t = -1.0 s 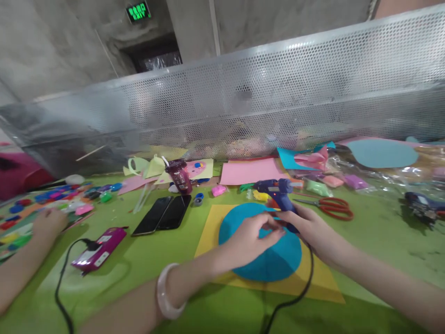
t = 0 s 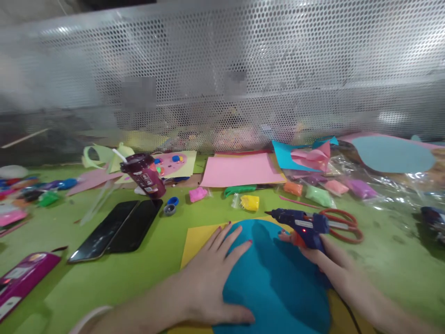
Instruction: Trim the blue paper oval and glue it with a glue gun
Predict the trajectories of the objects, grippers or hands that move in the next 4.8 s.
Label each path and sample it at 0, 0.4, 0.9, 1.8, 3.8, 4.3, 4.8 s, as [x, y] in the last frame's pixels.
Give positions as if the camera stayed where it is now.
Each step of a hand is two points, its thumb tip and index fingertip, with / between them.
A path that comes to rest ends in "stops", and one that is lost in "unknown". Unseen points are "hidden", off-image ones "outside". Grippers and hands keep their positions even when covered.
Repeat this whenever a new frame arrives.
dark blue glue gun: [307, 227] [301, 223] [327, 216] [296, 245] [49, 256] stops
bright blue paper oval: [269, 280] [269, 280] [269, 280] [269, 280] [269, 280] [269, 280] [263, 302]
red-handled scissors: [337, 225] [337, 225] [337, 225] [337, 225] [328, 221] [328, 216] [279, 220]
left hand: [246, 321]/[249, 242] [241, 310]/[246, 242] [216, 232]/[223, 207] [307, 328]/[308, 313] [237, 283]/[232, 231] [235, 285]/[236, 233] [240, 289]/[245, 232]
right hand: [299, 237]/[290, 232] [300, 234]/[290, 229] [323, 220]/[307, 223] [293, 275]/[280, 271] [337, 224]/[343, 225] [311, 223]/[313, 217] [270, 235]/[273, 229]

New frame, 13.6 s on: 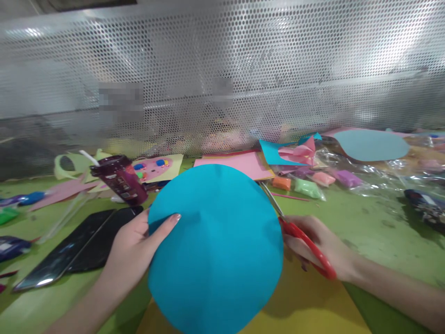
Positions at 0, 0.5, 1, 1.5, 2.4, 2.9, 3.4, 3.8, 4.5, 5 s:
right hand: [279, 240]/[289, 247] [282, 243]/[292, 250] [287, 247]/[287, 250] [281, 242]/[292, 248] [279, 240]/[294, 247] [280, 243]/[294, 248] [278, 241]/[292, 248] [281, 239]/[296, 245] stops

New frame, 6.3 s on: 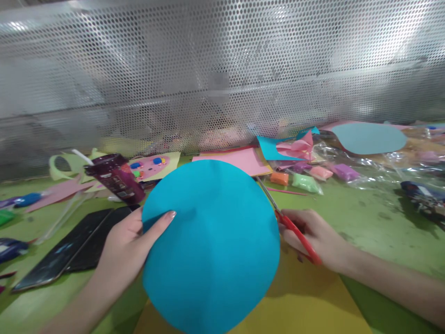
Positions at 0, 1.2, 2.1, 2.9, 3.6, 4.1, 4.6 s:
bright blue paper oval: [211, 245] [214, 253] [214, 256] [214, 257] [213, 256] [215, 256] [215, 225]
red-handled scissors: [284, 219] [286, 222] [285, 221] [285, 221] [285, 223] [285, 217] [293, 199]
left hand: [174, 212]/[169, 197] [178, 215]/[177, 204] [180, 218]/[180, 207] [181, 216]/[180, 208] [178, 219]/[179, 208] [177, 218]/[180, 205] [171, 209]/[178, 199]
right hand: [281, 233]/[290, 238] [281, 237]/[288, 240] [278, 235]/[288, 240] [280, 236]/[289, 240] [281, 238]/[287, 242] [282, 232]/[289, 237] [279, 207]/[295, 217]

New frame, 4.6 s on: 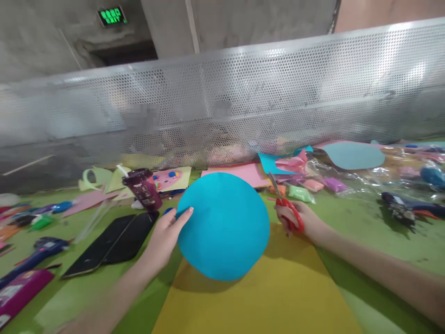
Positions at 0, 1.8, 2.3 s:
bright blue paper oval: [223, 225] hidden [182, 198]
red-handled scissors: [283, 203] [298, 228] [298, 228]
yellow paper sheet: [252, 281] [257, 330] outside
right hand: [273, 211]/[286, 219] [296, 255]/[289, 234] [289, 270]/[276, 240]

